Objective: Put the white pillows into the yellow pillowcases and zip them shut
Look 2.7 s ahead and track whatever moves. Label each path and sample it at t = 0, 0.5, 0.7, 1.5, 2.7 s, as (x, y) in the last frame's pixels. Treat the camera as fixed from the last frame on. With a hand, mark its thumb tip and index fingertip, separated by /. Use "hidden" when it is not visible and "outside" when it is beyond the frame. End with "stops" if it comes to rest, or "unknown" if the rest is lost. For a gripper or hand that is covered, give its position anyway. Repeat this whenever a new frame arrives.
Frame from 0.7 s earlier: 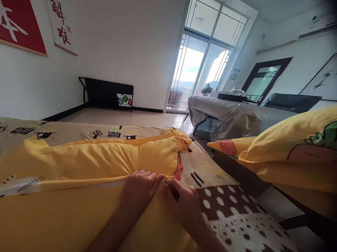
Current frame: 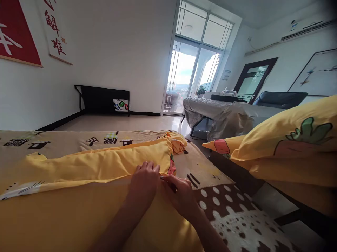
pillow in yellow pillowcase: (100, 194) (106, 192) stops
left hand: (151, 174)/(156, 176) (155, 170)/(154, 177) (155, 170)/(154, 178) (156, 172)/(155, 179) (159, 173)/(156, 180)
right hand: (165, 181)/(165, 190) (161, 180)/(163, 188) (161, 179)/(164, 187) (169, 178)/(173, 184) (164, 179)/(167, 188)

